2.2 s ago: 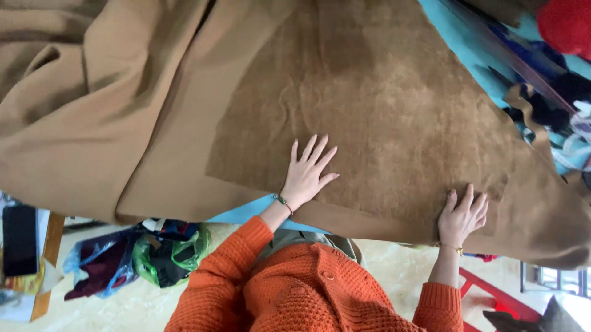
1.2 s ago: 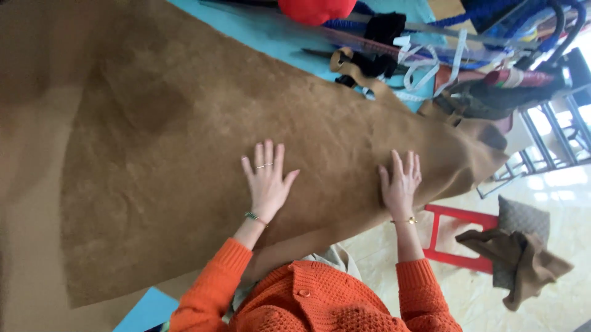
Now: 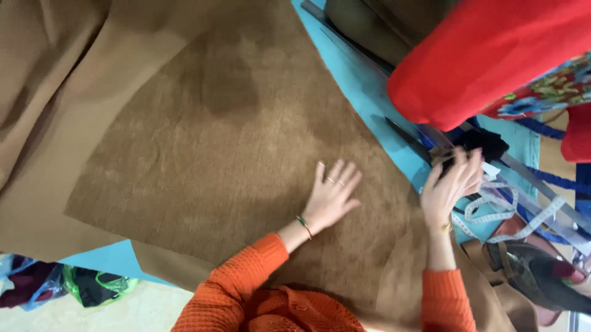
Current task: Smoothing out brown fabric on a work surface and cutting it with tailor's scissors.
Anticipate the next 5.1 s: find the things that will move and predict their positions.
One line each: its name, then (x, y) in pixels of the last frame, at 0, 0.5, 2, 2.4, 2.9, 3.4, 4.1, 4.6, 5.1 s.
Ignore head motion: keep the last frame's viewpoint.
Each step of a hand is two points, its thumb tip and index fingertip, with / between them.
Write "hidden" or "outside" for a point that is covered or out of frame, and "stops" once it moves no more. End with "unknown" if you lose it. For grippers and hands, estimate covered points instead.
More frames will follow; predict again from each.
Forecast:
narrow brown fabric strip: (452, 161) (440, 190) stops
left hand: (361, 203)/(360, 175) (249, 108)/(230, 90) (261, 88)/(249, 64) (224, 89)/(208, 69) (163, 126)/(141, 110) (131, 227)/(105, 211) (184, 273)/(170, 247) (269, 308)/(267, 280) (394, 269)/(394, 237)
right hand: (442, 165)/(457, 148) (376, 202)/(383, 185) (374, 204)/(381, 188) (375, 204)/(381, 188) (377, 204)/(384, 187) (339, 240)/(346, 218) (283, 330)/(295, 307) (346, 331)/(368, 318) (391, 328)/(409, 311)

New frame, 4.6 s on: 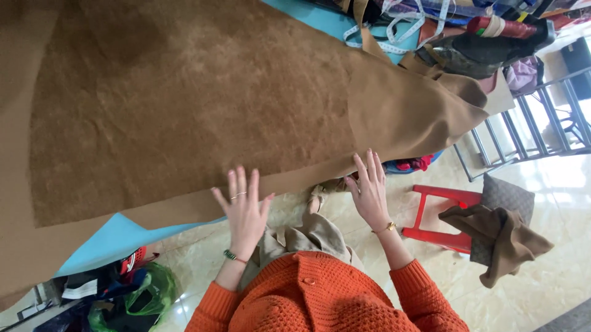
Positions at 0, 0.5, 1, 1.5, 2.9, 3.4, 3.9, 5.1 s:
black tailor's scissors: (335, 9) (335, 9) (335, 9) (335, 9) hidden (399, 57) (349, 39) (342, 22)
left hand: (272, 194)/(256, 170) (358, 113)/(344, 87) (354, 83)/(340, 58) (352, 82)/(345, 60) (361, 139)/(351, 116) (363, 153)/(356, 126) (343, 147)/(341, 128) (302, 161)/(305, 144)
right hand: (345, 179)/(355, 156) (377, 156)/(384, 134) (392, 82)/(389, 68) (376, 25)/(373, 19) unknown

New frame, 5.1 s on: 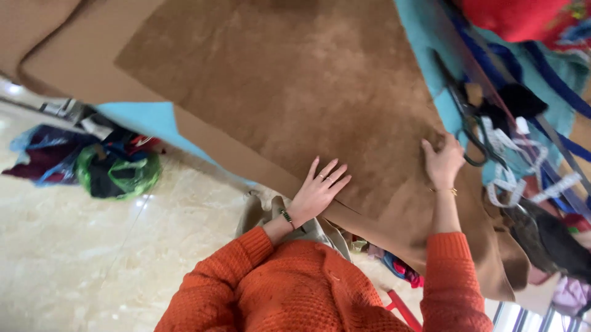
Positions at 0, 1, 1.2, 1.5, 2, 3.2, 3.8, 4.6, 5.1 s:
dark brown suede fabric panel: (286, 78) (287, 80) (288, 78) (288, 76) (283, 77) (273, 75) (264, 65) (272, 60) (283, 52)
left hand: (335, 187)/(350, 176) (334, 194)/(355, 179) (336, 198)/(357, 184) (340, 199)/(357, 187) (341, 204)/(355, 193) (162, 43)/(155, 48) (159, 41)/(151, 36) (164, 26)/(158, 35) outside
right hand: (423, 142)/(438, 134) (432, 141)/(441, 137) (432, 145)/(443, 140) (430, 149)/(444, 142) (425, 154)/(448, 143) (393, 170)/(403, 163) (393, 175)/(405, 166) (404, 163)/(421, 156) (403, 173)/(424, 172)

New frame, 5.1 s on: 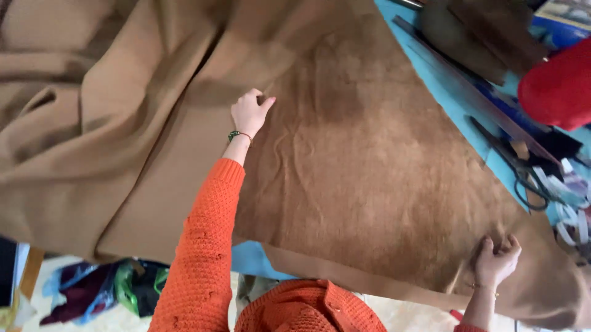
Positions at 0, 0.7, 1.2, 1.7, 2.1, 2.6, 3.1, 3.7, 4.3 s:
left hand: (273, 99)/(263, 100) (287, 77)/(278, 84) (287, 77)/(277, 82) (306, 96)/(303, 85) (352, 151)/(351, 136) (354, 147)/(358, 125) (291, 120)/(282, 97) (244, 166)/(224, 148) (256, 232)/(255, 225)
right hand: (489, 239)/(509, 235) (500, 233)/(508, 225) (500, 229)/(504, 221) (456, 209)/(470, 208) (386, 174)/(398, 162) (388, 168)/(404, 154) stops

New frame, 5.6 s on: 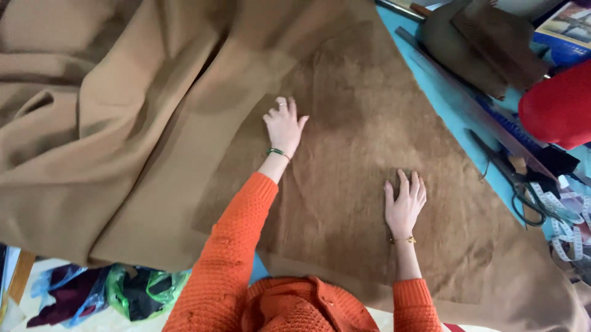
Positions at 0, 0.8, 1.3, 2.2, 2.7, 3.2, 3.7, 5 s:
black tailor's scissors: (514, 179) (514, 179) (514, 179) (514, 179) (510, 177) (529, 184) (584, 318) outside
left hand: (307, 119)/(290, 100) (301, 118)/(292, 96) (334, 209)/(335, 182) (496, 238)/(499, 210) (501, 257)/(512, 233) (467, 315)/(478, 287) (427, 304)/(463, 303) outside/(481, 299)
right hand: (386, 184)/(400, 172) (392, 186)/(405, 173) (473, 266)/(490, 261) (528, 214)/(540, 203) (527, 214)/(536, 197) (547, 217)/(568, 192) outside outside

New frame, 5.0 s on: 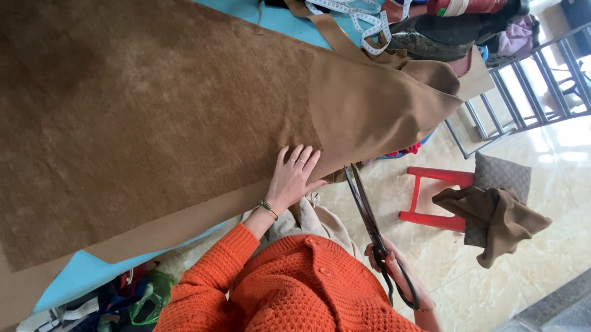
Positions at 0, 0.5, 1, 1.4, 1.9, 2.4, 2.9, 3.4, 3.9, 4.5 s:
black tailor's scissors: (372, 231) (381, 231) (380, 233) (379, 235) (381, 237) (368, 211) (366, 210) (358, 197) (354, 193) (344, 180)
left hand: (328, 182)/(318, 150) (309, 167)/(301, 131) (309, 183)/(330, 164) (323, 178)/(329, 172) (324, 179)/(328, 176) (325, 182)/(331, 178) (327, 181)/(329, 178) (325, 183)/(328, 180) (323, 179)/(327, 177) (315, 175)/(319, 174)
right hand: (391, 254)/(364, 244) (396, 251)/(370, 237) (395, 252)/(369, 245) (394, 254)/(371, 234) (396, 259)/(376, 237) (374, 230)/(365, 208) (374, 221)/(363, 208) (364, 208)/(355, 196) (362, 204)/(352, 194) (352, 190)/(342, 184)

